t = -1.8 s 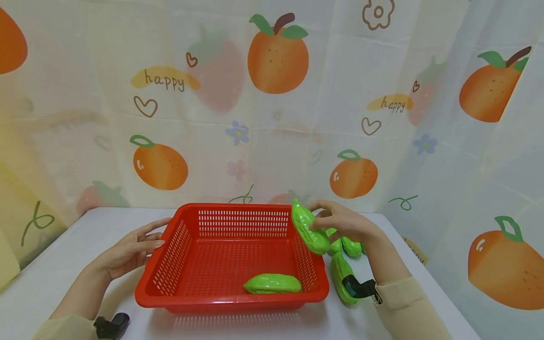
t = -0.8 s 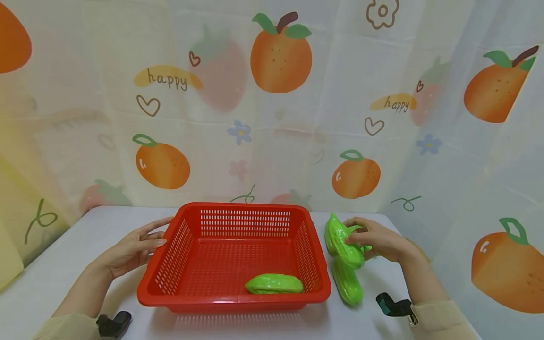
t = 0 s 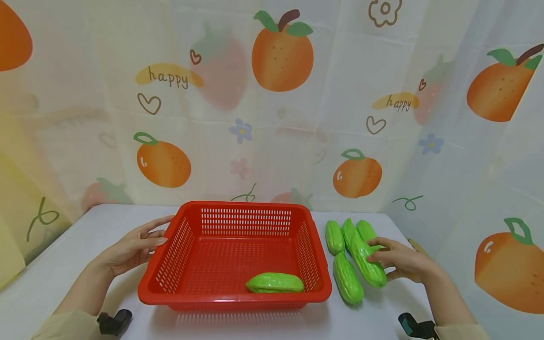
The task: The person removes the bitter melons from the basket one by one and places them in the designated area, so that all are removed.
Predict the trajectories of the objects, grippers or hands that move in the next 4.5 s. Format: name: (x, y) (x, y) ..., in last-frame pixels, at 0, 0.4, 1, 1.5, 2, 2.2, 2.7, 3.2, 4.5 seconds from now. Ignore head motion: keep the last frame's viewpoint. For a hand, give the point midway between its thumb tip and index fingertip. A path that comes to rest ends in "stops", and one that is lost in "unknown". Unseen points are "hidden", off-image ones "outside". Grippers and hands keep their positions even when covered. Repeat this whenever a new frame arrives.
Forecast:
green bitter melon: (366, 260) (369, 271) (371, 277) (372, 280) (373, 281) (373, 281) (370, 281) stops
right hand: (361, 250) (364, 259) (363, 265) (364, 268) (365, 269) (365, 269) (365, 268) (367, 262) (348, 235)

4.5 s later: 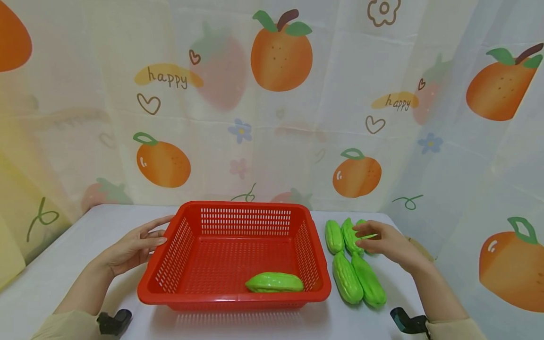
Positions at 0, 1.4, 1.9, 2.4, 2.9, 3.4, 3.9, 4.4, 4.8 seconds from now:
green bitter melon: (275, 283) (275, 283) (275, 283) (275, 283) (275, 283) (275, 284) (275, 283) (271, 278) (269, 273)
right hand: (348, 234) (290, 239) (272, 250) (261, 261) (259, 271) (261, 280) (263, 282) (260, 275) (256, 267)

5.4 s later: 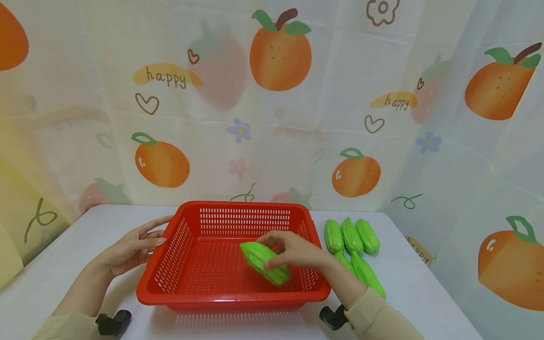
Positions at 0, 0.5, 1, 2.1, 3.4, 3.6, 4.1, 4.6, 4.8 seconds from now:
green bitter melon: (265, 263) (268, 254) (274, 245) (307, 236) (345, 237) (353, 240) (368, 249) (379, 262) (383, 267)
right hand: (255, 254) (257, 245) (266, 235) (300, 226) (339, 226) (346, 228) (360, 236) (369, 248) (373, 252)

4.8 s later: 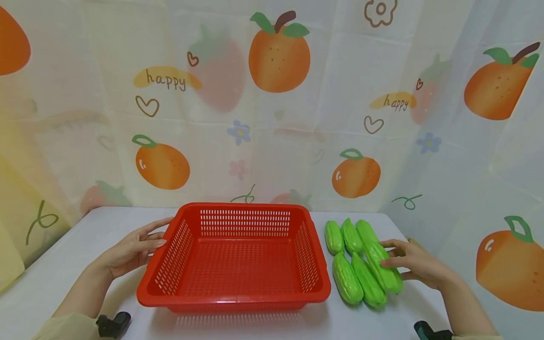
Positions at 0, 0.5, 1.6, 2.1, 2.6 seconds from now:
green bitter melon: (383, 267) (388, 274) (392, 280) (392, 280) hidden
right hand: (373, 252) (379, 258) (381, 265) (381, 266) unknown

